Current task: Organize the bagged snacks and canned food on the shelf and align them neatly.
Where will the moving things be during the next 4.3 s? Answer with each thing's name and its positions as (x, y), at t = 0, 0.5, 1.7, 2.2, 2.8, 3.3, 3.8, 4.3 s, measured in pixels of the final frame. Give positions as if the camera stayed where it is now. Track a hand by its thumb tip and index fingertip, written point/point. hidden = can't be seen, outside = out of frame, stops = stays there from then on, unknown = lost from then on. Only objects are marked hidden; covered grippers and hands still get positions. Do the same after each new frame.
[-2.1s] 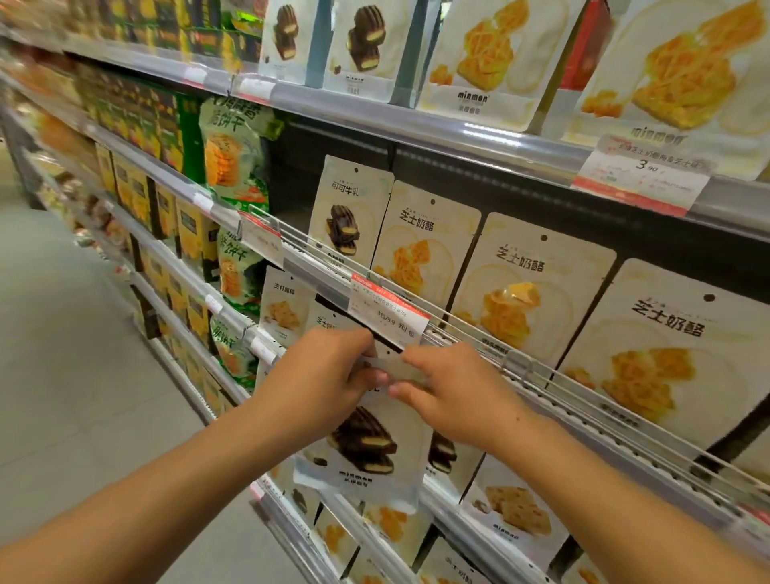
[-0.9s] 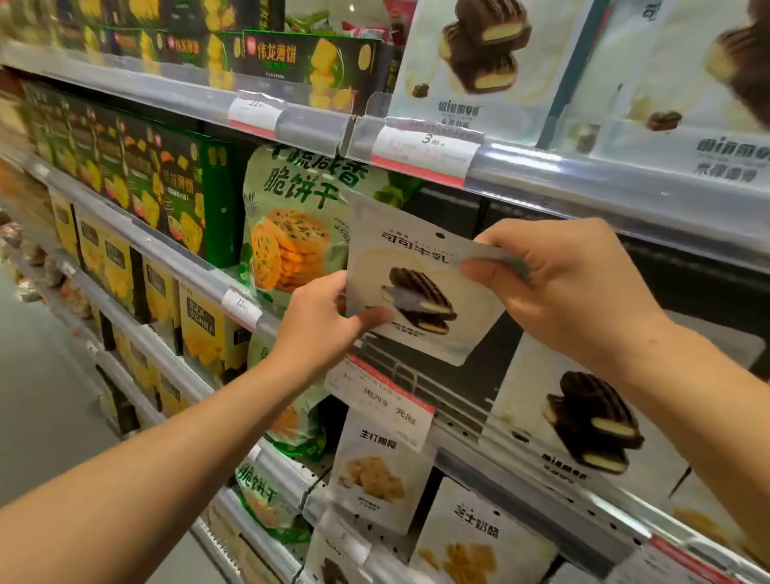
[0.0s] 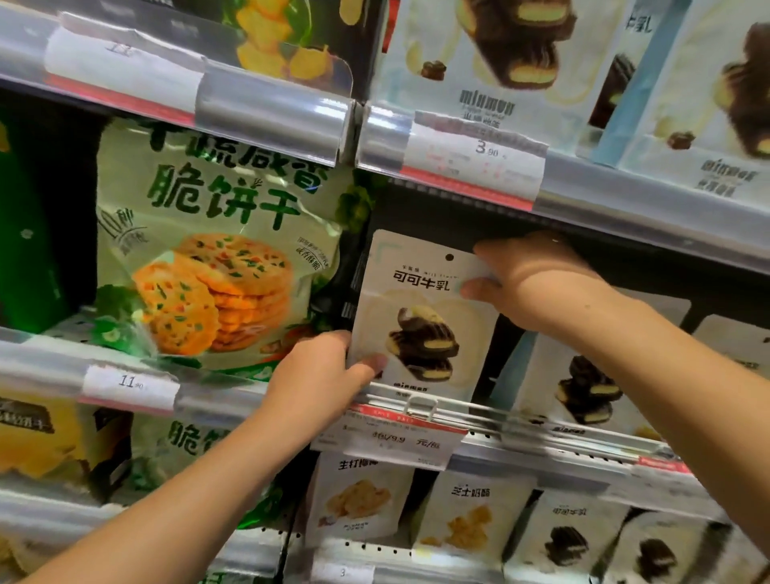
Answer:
white coconut-cracker pouch: (357, 497) (357, 497) (361, 499) outside outside outside outside outside
left hand: (382, 350)/(365, 344) (382, 349)/(365, 347) (321, 477)/(320, 453) (319, 538)/(313, 552) outside outside outside outside
right hand: (457, 283)/(471, 274) (462, 280)/(470, 258) (438, 413)/(429, 391) (437, 546)/(437, 512) outside outside outside outside

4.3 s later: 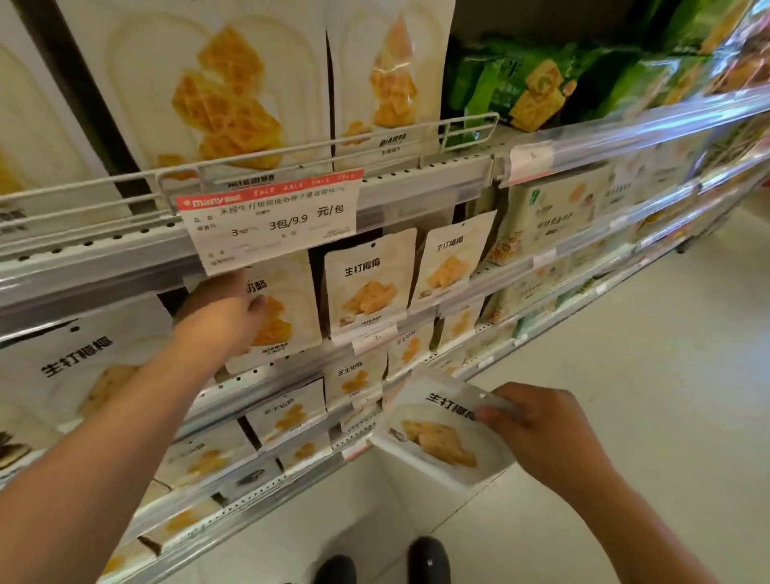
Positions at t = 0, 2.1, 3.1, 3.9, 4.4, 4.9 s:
white coconut-cracker pouch: (442, 431) (254, 319) (256, 325) stops
white cheese-snack pouch: (272, 313) (197, 567) outside outside outside outside
left hand: (262, 294)/(242, 266) (153, 581)/(154, 576) outside unknown
right hand: (473, 408)/(477, 415) (252, 284)/(266, 284) outside unknown

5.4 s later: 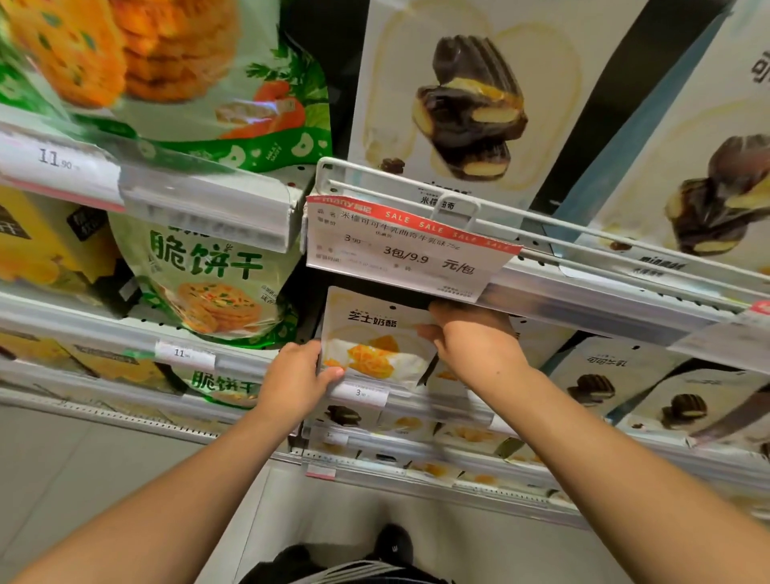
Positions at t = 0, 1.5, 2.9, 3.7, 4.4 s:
left hand: (342, 367)/(326, 360) outside outside outside outside
right hand: (429, 324)/(427, 318) outside outside outside outside

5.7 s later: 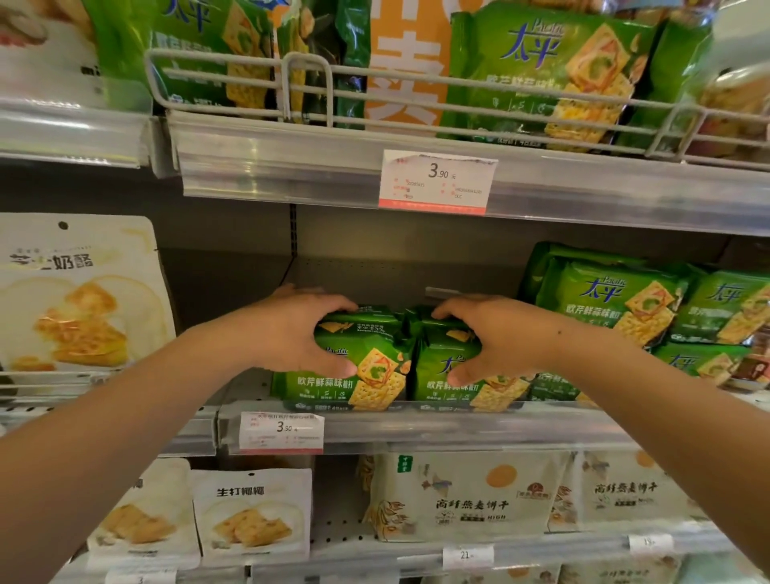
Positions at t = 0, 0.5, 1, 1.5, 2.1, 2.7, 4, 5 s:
green cracker pack: (359, 323) (337, 311) stops
green cracker pack: (346, 371) (343, 353) stops
green cracker pack: (202, 54) (202, 54) (202, 54) (198, 60) (190, 63) (264, 75) hidden hidden
green cracker pack: (327, 63) (327, 63) (327, 63) (326, 85) (355, 73) (356, 78) (322, 43) (322, 43)
left hand: (357, 370)/(360, 308) (399, 191)/(396, 169) (354, 162)/(326, 76) (186, 15)/outside (153, 17)/outside (265, 49)/(298, 2) (484, 102)/(509, 25) outside
right hand: (443, 380)/(426, 307) (490, 206)/(462, 173) (434, 129)/(416, 51) outside (386, 21)/outside (402, 42)/outside (561, 85)/(542, 37) outside

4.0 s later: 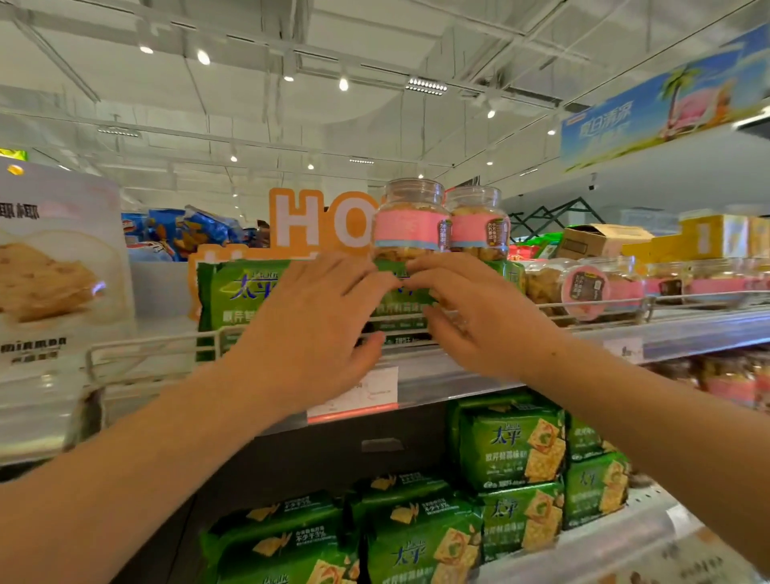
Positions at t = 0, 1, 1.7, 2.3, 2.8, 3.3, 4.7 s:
pink-label biscuit jar: (411, 222) (411, 222) (427, 217) (719, 220) (671, 256) (651, 290) (653, 295)
pink-label biscuit jar: (476, 224) (476, 224) (494, 221) outside (738, 243) (701, 280) (691, 296)
left hand: (379, 336)/(384, 285) (453, 254)/(440, 254) (469, 177)/(432, 163) outside/(722, 172) (694, 233)/(675, 222) (673, 266)/(661, 256) (679, 255)/(688, 255)
right hand: (429, 313)/(408, 284) (539, 249)/(535, 255) (479, 182)/(485, 178) (764, 193)/(768, 188) (733, 217)/(723, 213) (690, 252)/(674, 246) (690, 259)/(672, 248)

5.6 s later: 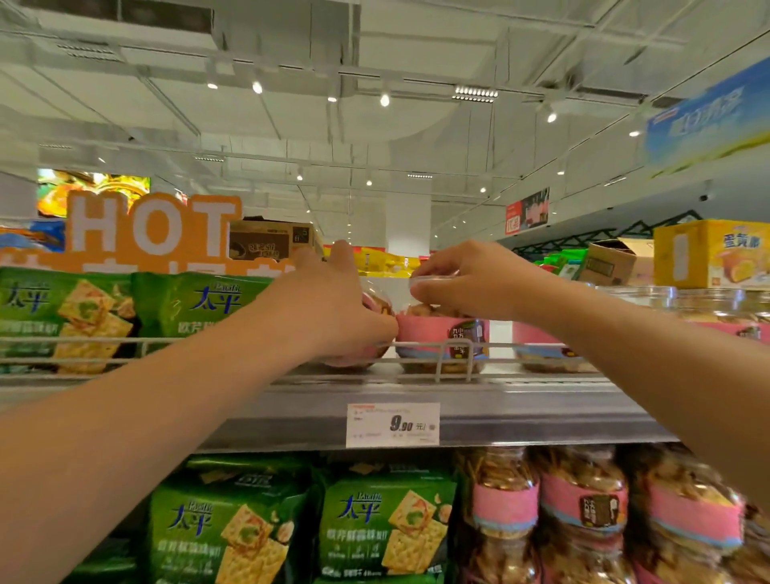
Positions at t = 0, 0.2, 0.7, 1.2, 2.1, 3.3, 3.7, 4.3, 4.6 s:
pink-label biscuit jar: (361, 325) (345, 326) (347, 327) (348, 327) (555, 240) (571, 240) (565, 239) stops
pink-label biscuit jar: (442, 331) (442, 331) (441, 330) (443, 330) (644, 243) stops
left hand: (393, 323)/(345, 265) (387, 268)/(356, 270) (398, 263)/(370, 284) (396, 287)/(385, 275) (625, 196)/(595, 207) (631, 197)/(583, 135) outside/(768, 349) outside outside
right hand: (407, 282)/(407, 281) (415, 278)/(408, 277) (417, 286)/(412, 271) (419, 285)/(420, 277) (637, 206)/(638, 213) (659, 210)/(673, 165) outside outside outside

